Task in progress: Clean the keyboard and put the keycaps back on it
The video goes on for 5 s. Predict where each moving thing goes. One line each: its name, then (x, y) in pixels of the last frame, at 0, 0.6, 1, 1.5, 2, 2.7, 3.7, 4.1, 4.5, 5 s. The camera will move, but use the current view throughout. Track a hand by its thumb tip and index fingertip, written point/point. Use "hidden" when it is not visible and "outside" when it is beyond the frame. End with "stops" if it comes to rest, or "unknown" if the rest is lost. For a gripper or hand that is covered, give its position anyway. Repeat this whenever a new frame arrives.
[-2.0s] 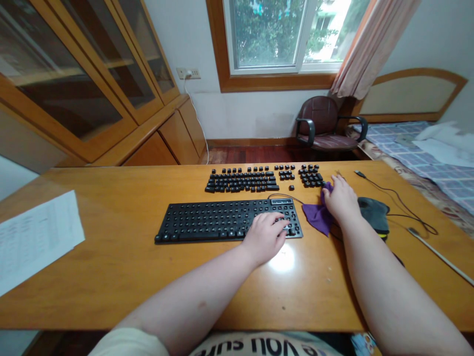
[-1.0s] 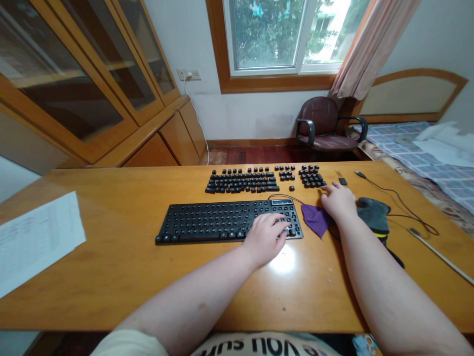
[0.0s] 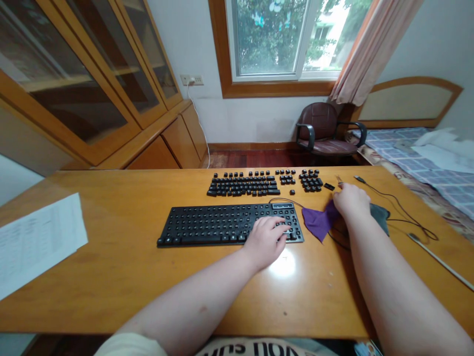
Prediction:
purple cleaning cloth: (319, 221) (319, 221) (319, 221) (319, 219) (308, 205) (282, 222) (291, 237) (291, 236) (285, 221) (281, 221)
long black keycap: (329, 186) (322, 188) (283, 224) (277, 219) (279, 219) hidden (284, 229) (283, 227) (275, 230) (274, 231)
left hand: (285, 237)/(290, 229) (281, 231)/(286, 219) (288, 236)/(282, 218) (279, 228)/(277, 211) (282, 230)/(278, 213) (287, 238)/(287, 225) (283, 236)/(285, 221) (285, 235)/(281, 216) (278, 234)/(280, 220) (280, 234)/(282, 225)
right hand: (336, 191)/(339, 186) (314, 194)/(316, 191) (287, 233)/(285, 230) (324, 208)/(332, 212) (315, 214)/(317, 212) (285, 230)/(287, 229) (287, 220)/(289, 222) (285, 220)/(287, 221) (281, 229)/(282, 228) (283, 229)/(279, 227)

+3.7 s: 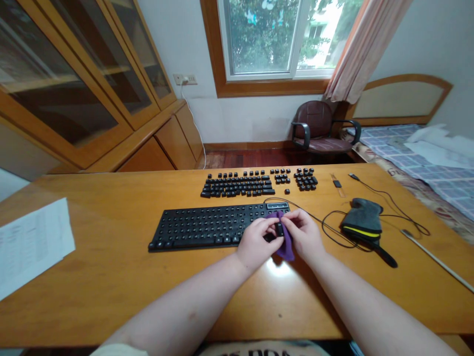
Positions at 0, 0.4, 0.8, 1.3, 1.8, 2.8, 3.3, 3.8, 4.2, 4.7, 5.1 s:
purple cleaning cloth: (284, 238) (284, 237) (278, 222) (274, 222) (280, 225) (276, 229) (276, 226) (307, 230) (326, 223) stops
long black keycap: (278, 229) (277, 228) (269, 231) (268, 232) (274, 226) (270, 225) (275, 228) (280, 231) (281, 230) (286, 235) (288, 231)
left hand: (277, 237)/(279, 222) (279, 236)/(276, 217) (272, 235)/(275, 221) (274, 235)/(276, 226) (277, 234)/(277, 223) (281, 239)/(273, 221) (277, 232)/(273, 219) (283, 240)/(281, 223) (282, 240)/(282, 221) (287, 245)/(282, 234) (285, 242)/(286, 233)
right hand: (281, 221)/(283, 223) (279, 221)/(281, 222) (275, 230)/(276, 229) (277, 230)/(273, 228) (280, 228)/(276, 216) (280, 234)/(278, 231) (280, 232)/(278, 229) (305, 210)/(303, 208) (303, 215)/(303, 209) (291, 244)/(283, 230) (294, 237)/(284, 222)

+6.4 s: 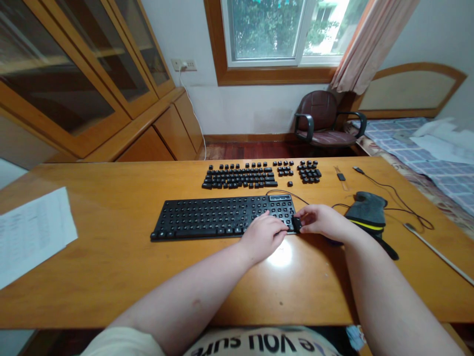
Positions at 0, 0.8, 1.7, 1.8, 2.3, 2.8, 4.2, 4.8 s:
purple cleaning cloth: (332, 240) (332, 240) (332, 240) (332, 240) (332, 240) (332, 240) (326, 206) (280, 219)
small black keycap: (317, 180) (317, 180) (317, 180) (317, 180) (317, 180) (324, 186) (269, 210) (274, 215)
left hand: (285, 233)/(289, 231) (292, 251)/(299, 230) (287, 240)/(292, 231) (287, 239)/(291, 231) (285, 235)/(290, 230) (285, 233)/(290, 223) (277, 217)/(275, 207) (275, 222)/(277, 214)
right hand: (302, 230)/(295, 219) (298, 229)/(291, 221) (318, 196)/(317, 191) (325, 189)/(326, 183) (318, 185)/(318, 177) (318, 187)/(317, 184) (323, 192)/(326, 194) (279, 219)/(283, 214)

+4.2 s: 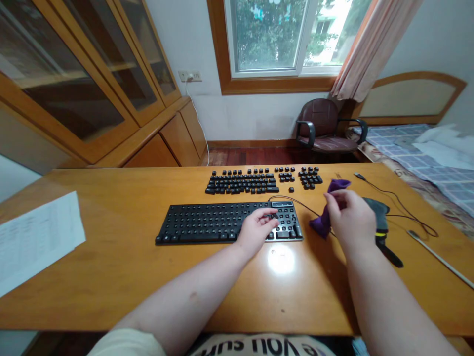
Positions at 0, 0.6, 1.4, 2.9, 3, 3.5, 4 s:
purple cleaning cloth: (327, 212) (282, 225) (287, 231) (286, 231) (286, 231) (287, 235) (289, 244)
small black keycap: (271, 216) (276, 221) (279, 221) (279, 221) (279, 221) (278, 225) (278, 229)
left hand: (279, 222)/(277, 212) (277, 227)/(279, 219) (278, 229)/(279, 213) (281, 228)/(278, 221) (282, 228)/(278, 220) (284, 233)/(281, 226) (288, 238)/(282, 229)
right hand: (324, 198)/(328, 201) (281, 224)/(285, 220) (282, 222)/(285, 228) (284, 229)/(288, 226) (283, 229)/(287, 227) (282, 229)/(283, 224) (281, 229)/(288, 233)

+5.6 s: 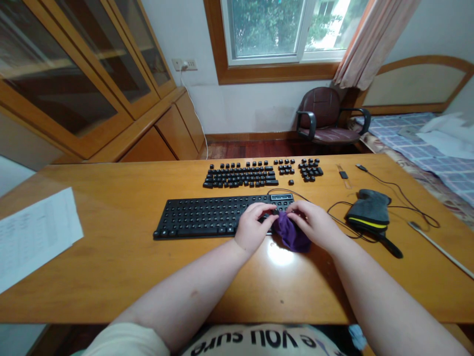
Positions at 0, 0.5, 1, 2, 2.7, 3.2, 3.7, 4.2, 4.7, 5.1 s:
purple cleaning cloth: (289, 232) (291, 236) (289, 230) (308, 219) (314, 226) (321, 237) stops
small black keycap: (272, 212) (275, 218) (276, 216) (279, 212) (281, 218) (290, 218) (290, 221) (290, 223) (292, 227) (292, 227)
left hand: (274, 216)/(276, 209) (280, 222)/(281, 218) (277, 220)/(281, 214) (276, 218)/(278, 205) (281, 226)/(284, 205) (287, 234)/(291, 226) (284, 233)/(286, 222) (283, 233)/(286, 223) (284, 235)/(291, 221) (285, 236)/(291, 224)
right hand: (287, 216)/(286, 217) (281, 218)/(277, 213) (279, 217)/(284, 219) (303, 216)/(305, 213) (287, 224)/(281, 223) (295, 217)/(291, 217) (292, 221)/(289, 222) (291, 222)/(289, 224) (293, 217)/(293, 219) (292, 219)/(296, 219)

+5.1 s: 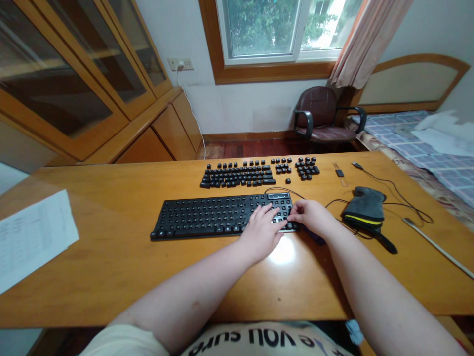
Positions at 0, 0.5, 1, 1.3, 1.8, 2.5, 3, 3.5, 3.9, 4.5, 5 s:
purple cleaning cloth: (315, 237) (315, 237) (315, 237) (315, 237) (315, 237) (311, 227) (319, 215) (292, 212) (299, 217) (321, 199) (310, 217)
small black keycap: (309, 177) (309, 177) (309, 177) (310, 179) (288, 204) (276, 214) stops
left hand: (282, 234)/(288, 223) (284, 236)/(286, 216) (287, 237)/(287, 217) (281, 227)/(284, 217) (277, 222)/(277, 204) (276, 221)/(281, 212) (275, 219)/(279, 212) stops
right hand: (289, 218)/(293, 218) (302, 195)/(304, 200) (315, 182)/(315, 174) (310, 184)/(311, 180) (294, 207)/(294, 207) (304, 208)/(306, 210) (326, 204)/(322, 204) (304, 209)/(298, 206) (316, 209)/(318, 209) (353, 186)/(358, 183) (316, 194)/(322, 200)

